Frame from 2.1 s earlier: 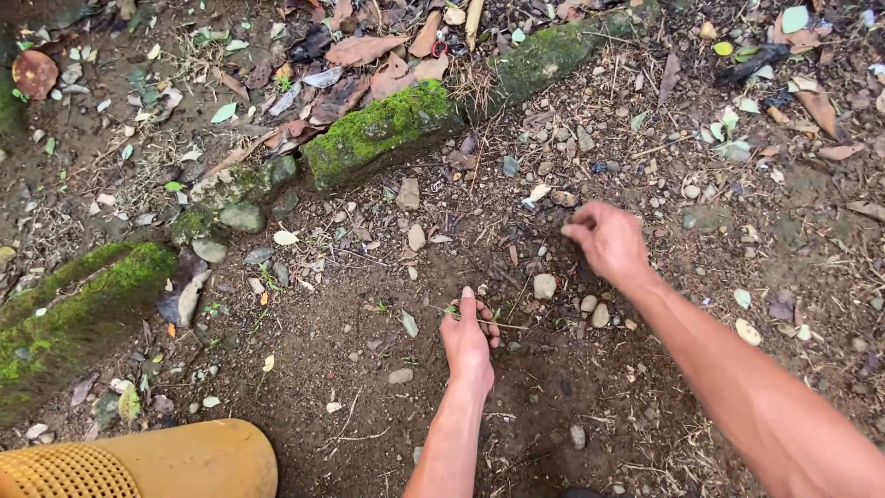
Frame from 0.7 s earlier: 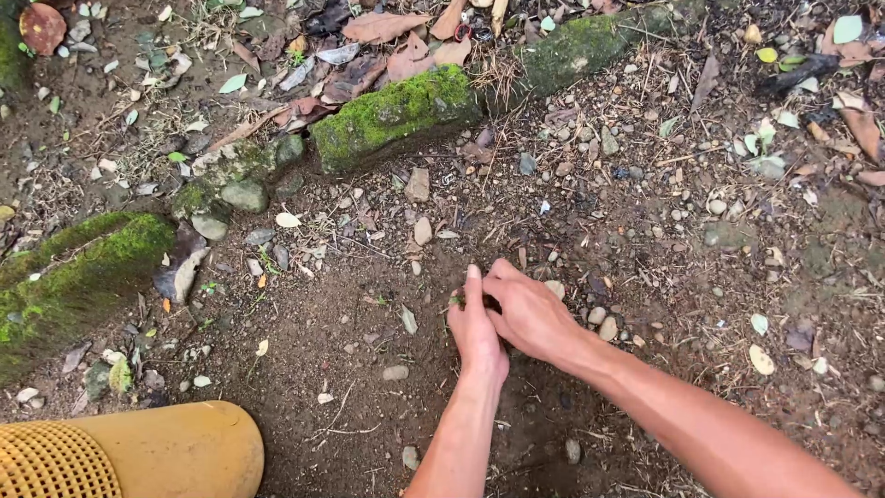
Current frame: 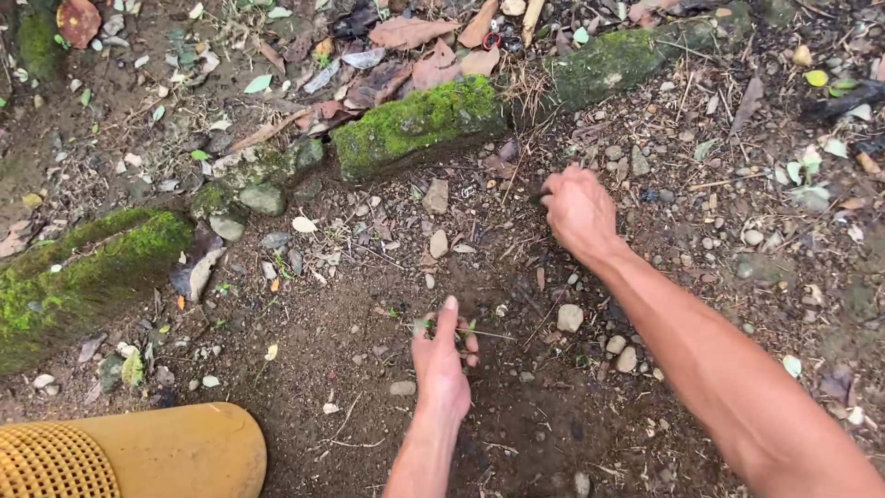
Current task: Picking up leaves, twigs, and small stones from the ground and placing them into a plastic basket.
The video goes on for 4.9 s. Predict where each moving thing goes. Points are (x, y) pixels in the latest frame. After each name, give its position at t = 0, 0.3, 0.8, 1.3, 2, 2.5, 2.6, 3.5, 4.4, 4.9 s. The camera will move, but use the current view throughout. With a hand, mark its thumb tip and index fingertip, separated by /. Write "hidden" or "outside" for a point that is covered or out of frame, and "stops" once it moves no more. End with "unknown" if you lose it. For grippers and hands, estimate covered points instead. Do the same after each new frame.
bunch of weeds and twigs: (454, 331) (445, 315) (481, 318) (425, 293) (417, 320) (450, 362) (449, 372) hidden outside outside
clump of dry brown twigs: (528, 86) (528, 86) (528, 86) (528, 86) (499, 207) (513, 282) (508, 285) outside hidden hidden
left hand: (448, 301)/(453, 316) (442, 288)/(447, 306) (462, 282)/(477, 291) (425, 268)/(432, 275) (419, 301)/(427, 308) (458, 310)/(471, 318) (471, 321)/(476, 324) outside outside outside
right hand: (550, 195)/(553, 201) (577, 159)/(577, 153) (500, 290)/(499, 282) (512, 122)/(523, 63) (497, 214)/(500, 206) (515, 274)/(512, 268) (508, 280)/(506, 273) outside outside outside

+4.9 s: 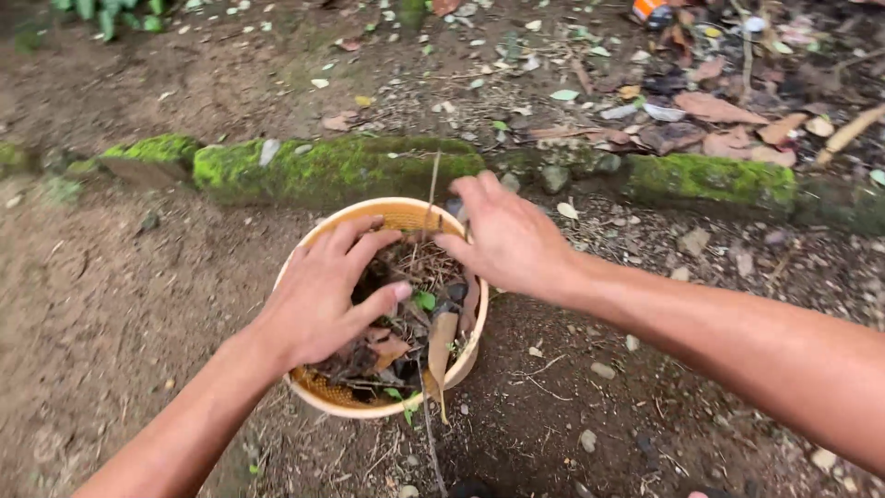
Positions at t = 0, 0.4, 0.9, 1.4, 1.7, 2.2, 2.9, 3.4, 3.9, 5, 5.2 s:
yellow plastic basket: (387, 313) (364, 287) (298, 251) (378, 304) stops
left hand: (403, 292)/(393, 232) (399, 263)/(365, 228) (326, 237)/(299, 221) (408, 249)/(402, 247) (468, 246)/(460, 234) (565, 251)/(556, 252) (658, 287)/(644, 284) (645, 294)/(636, 282) (654, 304)/(666, 309) (667, 297)/(675, 313) (640, 296)/(650, 309)
right hand: (443, 236)/(458, 207) (435, 244)/(441, 263) (338, 210)/(356, 219) (401, 252)/(401, 257) (449, 263)/(448, 257) (594, 255)/(615, 258) (730, 292)/(736, 292) (730, 277)/(730, 272) (696, 293)/(687, 293) (766, 256)/(766, 238) (779, 231)/(782, 214)

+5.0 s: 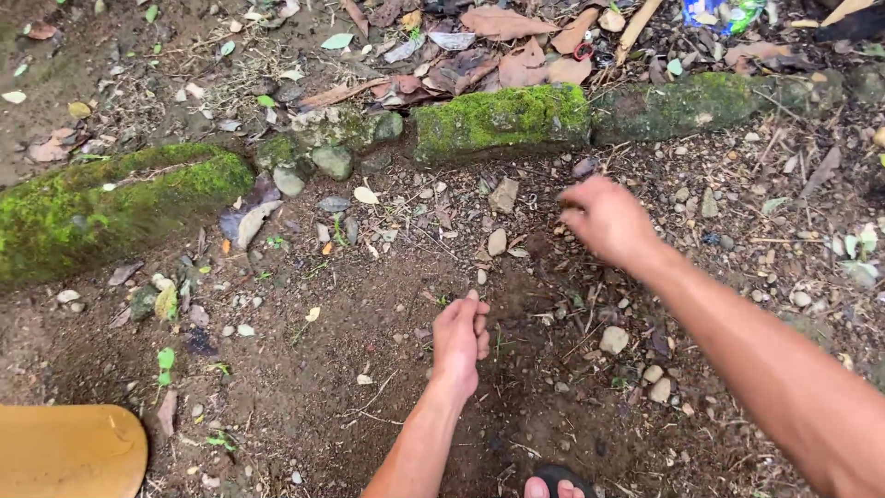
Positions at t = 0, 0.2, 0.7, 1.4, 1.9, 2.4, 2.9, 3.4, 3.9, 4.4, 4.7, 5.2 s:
handful of small stones, twigs and leaves: hidden (454, 325) (504, 342) (491, 366) (486, 367) (491, 368) (505, 351) (487, 355) (507, 362) (502, 361) (493, 358) (459, 353)
left hand: (473, 296)/(486, 312) (443, 305)/(458, 316) (488, 305)/(508, 314) (485, 332)/(495, 346) (474, 327)/(487, 347) (479, 335)/(497, 342) (496, 306)/(509, 330) (480, 315)/(491, 336) (504, 327)/(516, 344) (496, 325)/(511, 339) (485, 325)/(498, 339) (448, 327)/(467, 342)
right hand: (563, 219)/(562, 196) (575, 182)/(576, 159) (550, 288)/(550, 281) (568, 326)/(570, 321) (544, 328)/(543, 311) (500, 369)/(494, 357) (590, 344)/(588, 306) (610, 345)/(616, 343) (601, 350)/(606, 342) (583, 387)/(572, 358) (586, 381)/(579, 368) (468, 370)/(464, 357)

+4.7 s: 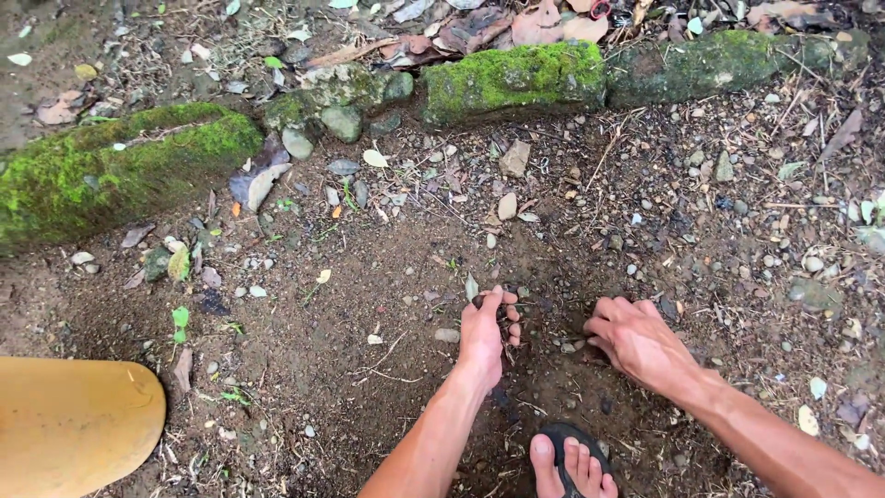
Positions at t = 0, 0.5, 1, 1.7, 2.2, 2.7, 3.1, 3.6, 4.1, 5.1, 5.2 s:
handful of small stones, twigs and leaves: (503, 320) (470, 314) (421, 325) (427, 333) (416, 321) (416, 329) (449, 306) (439, 301) (457, 299) (438, 299) (427, 293)
left hand: (496, 288)/(509, 302) (460, 289)/(478, 304) (398, 292)/(417, 313) (398, 303)/(429, 313) (388, 286)/(408, 305) (384, 295)/(409, 311) (424, 268)/(443, 288) (422, 269)/(438, 287) (439, 261)/(452, 285) (418, 268)/(438, 287) (404, 268)/(426, 287)
right hand: (596, 343)/(589, 331) (480, 327)/(476, 315) (486, 296)/(488, 283) (444, 324)/(443, 322) (451, 285)/(449, 258) (454, 283)/(456, 281) (468, 296)/(456, 269) (493, 248)/(493, 249) (490, 261)/(487, 247) (442, 296)/(435, 293) (445, 276)/(441, 269)

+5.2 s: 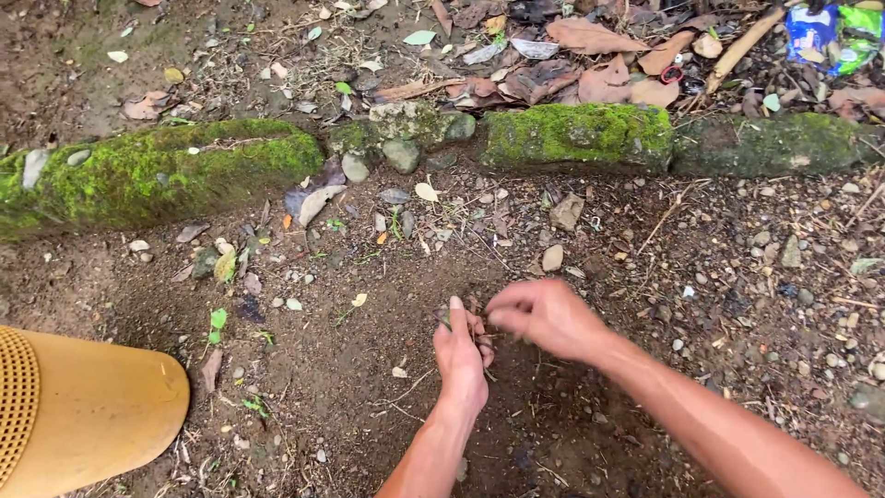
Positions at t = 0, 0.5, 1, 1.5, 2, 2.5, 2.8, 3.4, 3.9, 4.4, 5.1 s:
handful of small stones, twigs and leaves: (473, 329) (440, 355) (464, 344) (425, 355) (465, 357) (433, 365) (416, 364) (413, 368) (445, 348) (396, 291) (421, 281)
left hand: (454, 301)/(472, 323) (421, 320)/(436, 345) (445, 305)/(463, 323) (408, 315)/(421, 341) (448, 323)/(465, 342) (418, 333)/(430, 345) (407, 338)/(422, 348) (401, 343)/(416, 352) (424, 313)/(447, 329) (378, 260)/(392, 281) (417, 256)/(433, 279)
right hand: (495, 316)/(490, 308) (534, 224)/(541, 222) (464, 344)/(456, 333) (497, 255)/(501, 255) (476, 358)/(467, 343) (515, 297)/(522, 297) (489, 314)/(485, 309) (461, 355)/(460, 347) (435, 368)/(429, 332) (438, 309)/(450, 305) (461, 297)/(467, 289)

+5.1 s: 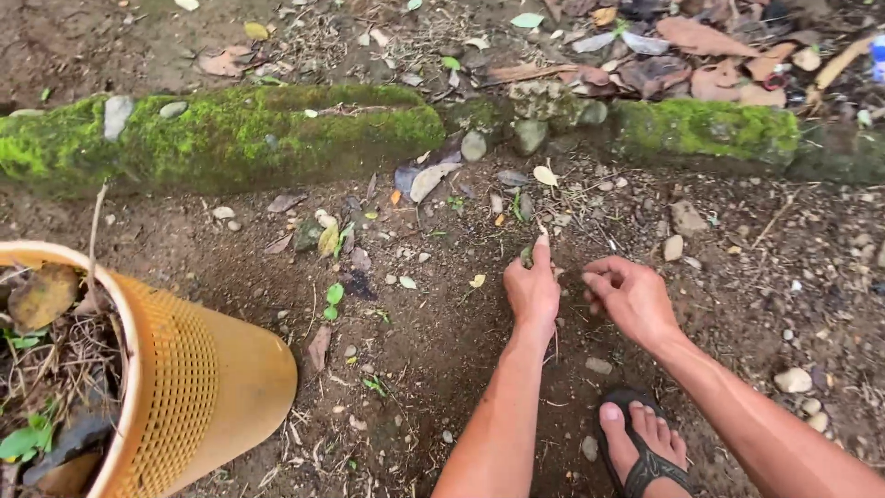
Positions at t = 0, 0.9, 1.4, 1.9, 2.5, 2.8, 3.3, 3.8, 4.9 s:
handful of small stones, twigs and leaves: (539, 263) (512, 270) (498, 288) (487, 291) (473, 295) (470, 298) (477, 299) (495, 295) (495, 302)
thin green sprig: hidden hidden (531, 184) (520, 190) (435, 289) (428, 291) (441, 291) (464, 289) (474, 289)
left hand: (538, 239)/(550, 261) (506, 244)/(516, 267) (495, 265)/(500, 281) (483, 266)/(488, 284) (468, 270)/(473, 285) (460, 274)/(471, 285) (476, 275)/(485, 283) (503, 274)/(508, 288) (498, 272)/(501, 284)
right hand: (587, 279)/(585, 272) (565, 244)/(565, 245) (553, 191)/(540, 180) (537, 183)/(539, 183) (497, 294)/(490, 291) (551, 247)/(560, 224) (556, 279)/(555, 261) (512, 292)/(508, 283) (521, 298)/(521, 294)

